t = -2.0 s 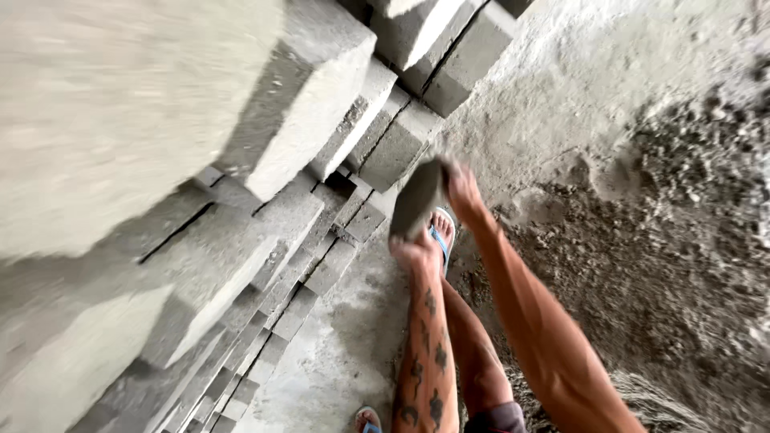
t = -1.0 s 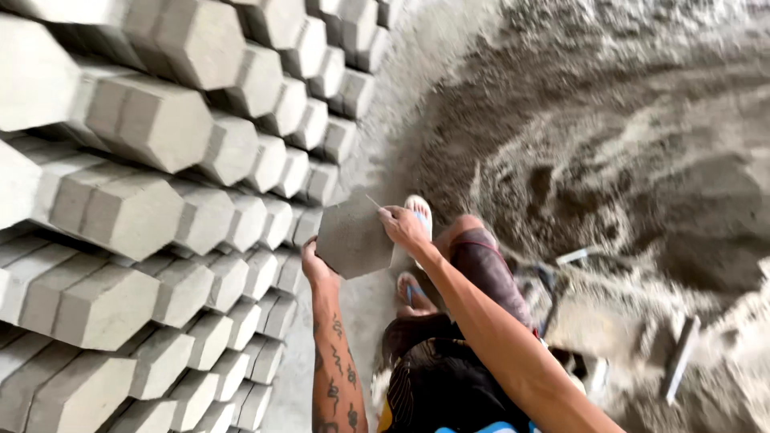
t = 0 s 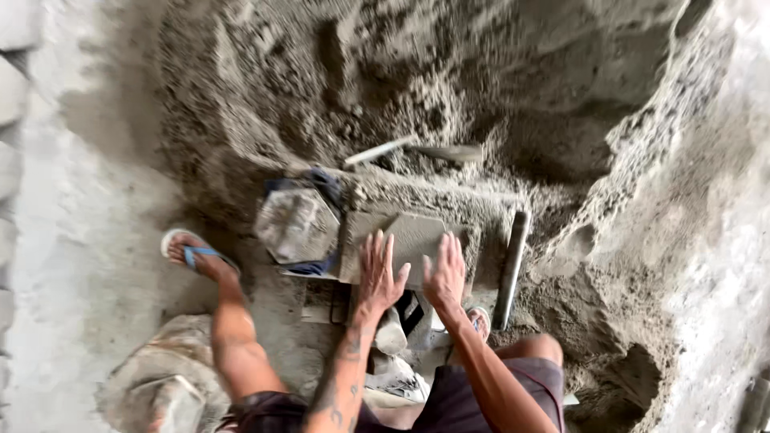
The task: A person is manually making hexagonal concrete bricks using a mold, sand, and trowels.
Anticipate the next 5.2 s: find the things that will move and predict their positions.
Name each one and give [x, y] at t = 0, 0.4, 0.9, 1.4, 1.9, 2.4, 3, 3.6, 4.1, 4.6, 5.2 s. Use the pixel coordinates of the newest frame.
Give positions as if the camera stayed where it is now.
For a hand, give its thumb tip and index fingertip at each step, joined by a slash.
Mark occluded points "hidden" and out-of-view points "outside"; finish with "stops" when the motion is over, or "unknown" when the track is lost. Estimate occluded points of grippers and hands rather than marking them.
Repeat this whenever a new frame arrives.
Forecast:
flat hexagonal base plate: [413, 247] [412, 249] [412, 253] [412, 253] [396, 254] [450, 301] [416, 252] [414, 260] stops
steel hexagonal brick mold with handles: [392, 319] [392, 319] [392, 319] [392, 319] [392, 319] [392, 319] [392, 319] [392, 319] [394, 322] [413, 279] [418, 259]
left hand: [404, 263]/[388, 236] [403, 273]/[393, 247] [372, 321]/[361, 315] [360, 311]/[359, 304] [388, 260]/[380, 241] [449, 313]/[443, 293] [407, 267]/[402, 265] [352, 269]/[353, 268] [329, 298]/[329, 307] [333, 253]/[337, 268] [374, 151]/[369, 155]
right hand: [429, 259]/[447, 239] [420, 267]/[433, 244] [413, 331]/[417, 322] [418, 322]/[427, 310] [395, 292]/[413, 249] [440, 334]/[463, 301] [412, 290]/[428, 254] [421, 300]/[438, 282] [459, 305]/[455, 308] [497, 273]/[487, 284] [475, 177]/[479, 174]

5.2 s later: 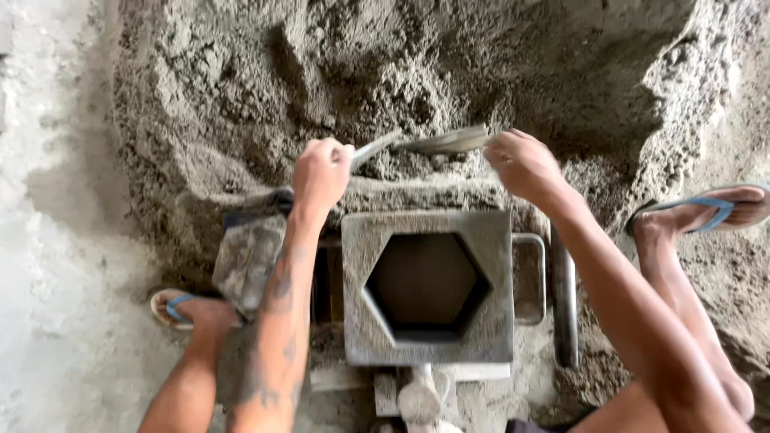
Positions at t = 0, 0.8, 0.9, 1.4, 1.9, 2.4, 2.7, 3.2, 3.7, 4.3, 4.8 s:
small metal scraper plate: [371, 149] outside outside [376, 117] [368, 100] [404, 185] [382, 220] [341, 291] [348, 287] [410, 272] [355, 300]
small metal scraper plate: [445, 142] outside outside [459, 128] [459, 101] [552, 183] [483, 205] [417, 281] [396, 198] [457, 242] [489, 256]
left hand: [346, 158]/[343, 166] outside [361, 21]/[360, 19] [378, 135]/[374, 140] [375, 139]/[368, 136] [401, 238]/[381, 204] [392, 241]/[386, 227] [365, 326]/[352, 310] [363, 323]/[348, 307] [396, 304]/[392, 276] [385, 314]/[370, 305]
right hand: [485, 167]/[491, 163] outside outside [481, 164]/[491, 164] [468, 139]/[465, 140] [502, 259]/[527, 209] [504, 258]/[501, 239] [479, 268]/[467, 259] [434, 196]/[430, 200] [497, 273]/[489, 262] [487, 309]/[477, 290]

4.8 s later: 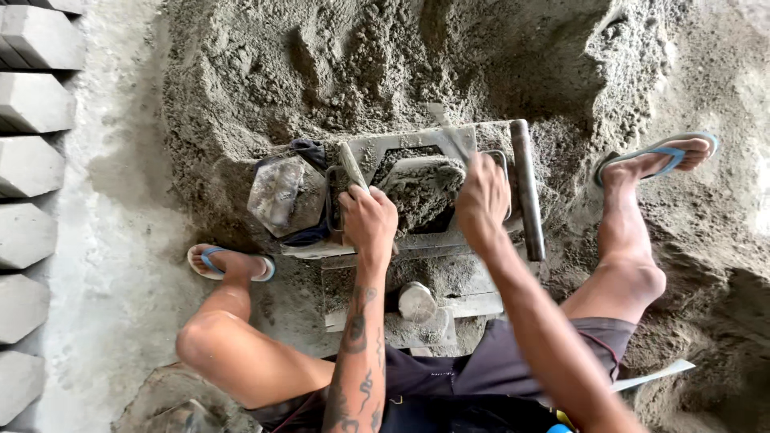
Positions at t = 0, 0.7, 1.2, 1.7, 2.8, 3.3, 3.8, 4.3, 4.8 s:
small metal scraper plate: [354, 168] [403, 136] [340, 87] [379, 107] hidden [365, 111] stops
small metal scraper plate: [451, 132] [428, 201] [406, 107] [404, 104] hidden hidden [430, 95] stops
hexagonal press plate with rusty handle: [183, 420] [183, 420] hidden hidden outside [141, 368] [417, 167] [421, 188] [419, 176]
round metal bar: [527, 190] [527, 190] [527, 190] [527, 190] [527, 190] [527, 190] [527, 190] [527, 190] [528, 170]
left hand: [378, 190]/[367, 190] [388, 172]/[390, 162] [339, 128]/[334, 114] [365, 129]/[368, 120] outside [165, 363]/[138, 358] [409, 163]/[406, 146] [423, 185]/[425, 176] [432, 182]/[424, 170]
right hand: [456, 181]/[447, 170] [456, 190]/[451, 191] [446, 125]/[448, 133] [428, 107]/[427, 111] [198, 414]/[166, 417] [164, 348]/[138, 350] [420, 126]/[431, 138] [447, 163]/[451, 180] [524, 218]/[544, 208]

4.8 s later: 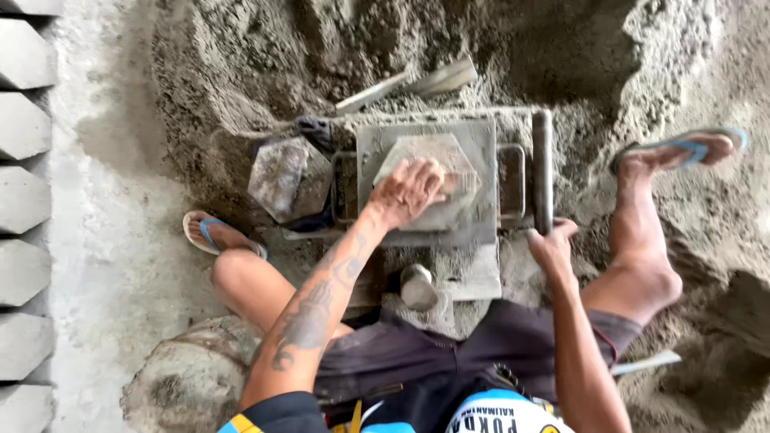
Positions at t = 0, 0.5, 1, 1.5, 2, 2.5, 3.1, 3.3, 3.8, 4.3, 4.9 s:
hexagonal press plate with rusty handle: [427, 182] [425, 185] [425, 185] [425, 185] [425, 185] [425, 185] [427, 183] [355, 172] [181, 409] [191, 403] [191, 403]
round metal bar: [543, 176] [468, 223] [431, 155] [429, 197] [446, 210] [500, 207] stops
left hand: [441, 193]/[433, 179] [448, 205]/[433, 179] [402, 217]/[381, 144] [399, 218]/[388, 143] [410, 219]/[397, 143] [445, 209]/[420, 153] [420, 196]/[407, 180] [351, 204]/[323, 189] [178, 418]/[154, 428] [171, 388]/[138, 380] [723, 379]/[750, 334]
right hand: [533, 227]/[555, 218] [466, 264]/[472, 278] [439, 192]/[433, 229] [428, 201]/[427, 237] [451, 210]/[447, 247] [506, 216]/[493, 244] [451, 194]/[444, 171] [381, 194]/[361, 164] [183, 385]/[172, 387] [170, 349]/[167, 335] [768, 340]/[719, 293]

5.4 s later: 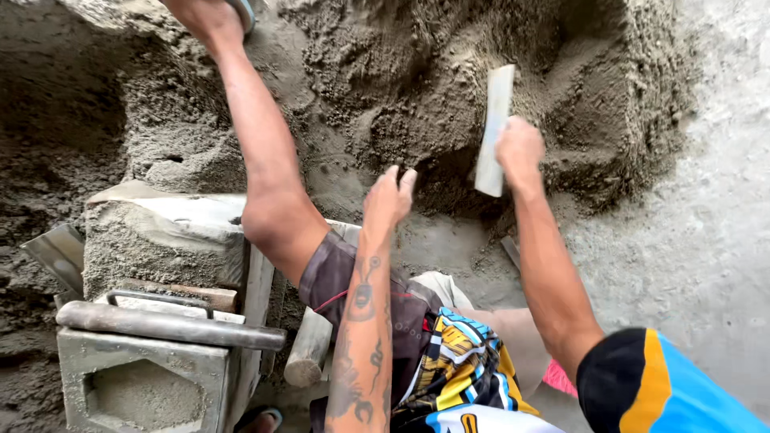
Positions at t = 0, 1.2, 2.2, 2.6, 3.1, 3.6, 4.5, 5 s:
long flat rectangular blade: [494, 130] [455, 195] [140, 298] [64, 351] [159, 411] [158, 317] [136, 386] [434, 122]
left hand: [416, 174]/[397, 171] [409, 186]/[397, 182] outside outside outside outside outside [425, 186]/[364, 113]
right hand: [496, 134]/[504, 138] [444, 206]/[443, 202] [153, 350]/[138, 337] [105, 420]/[92, 415] outside/[173, 414] [149, 379]/[177, 348] [134, 412]/[165, 399] [431, 181]/[430, 195]

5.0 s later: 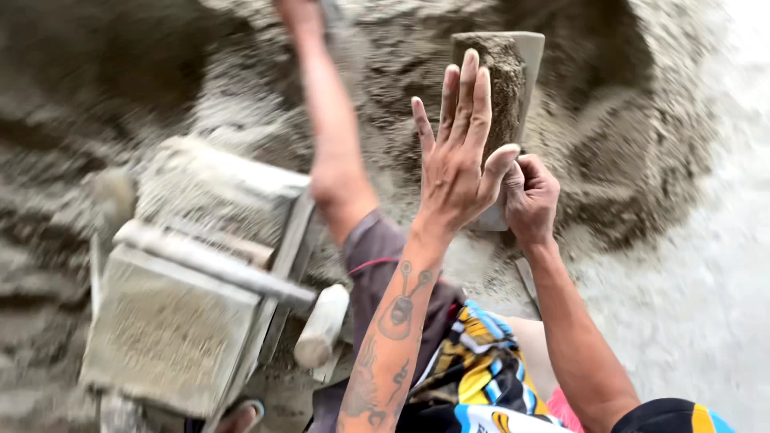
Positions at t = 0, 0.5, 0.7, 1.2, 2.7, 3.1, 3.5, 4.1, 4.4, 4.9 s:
round metal bar: [217, 265] [217, 265] [217, 265] [217, 265] [217, 265] [217, 265] [217, 265] [196, 297] [179, 397] outside
long flat rectangular blade: [505, 120] [520, 148] [529, 137] stops
hexagonal press plate with gray handle: [147, 415] [147, 415] [147, 415] [147, 415] [119, 399] [148, 369] [141, 377] outside stops
left hand: [519, 148]/[478, 78] [496, 133]/[471, 106] [483, 150]/[456, 102] outside/[124, 428] [167, 359]/[104, 376] [202, 331]/[158, 331] [192, 344]/[147, 341] [150, 378]/[144, 398] [155, 371]/[139, 404] [122, 407]/[157, 399]
right hand: [506, 162]/[501, 177] [517, 145]/[511, 150] [486, 98]/[456, 98] [215, 217]/[193, 268] [171, 357]/[124, 350] [197, 333]/[163, 323] [205, 326]/[167, 316] [211, 312]/[251, 319] [183, 395]/[228, 403] outside

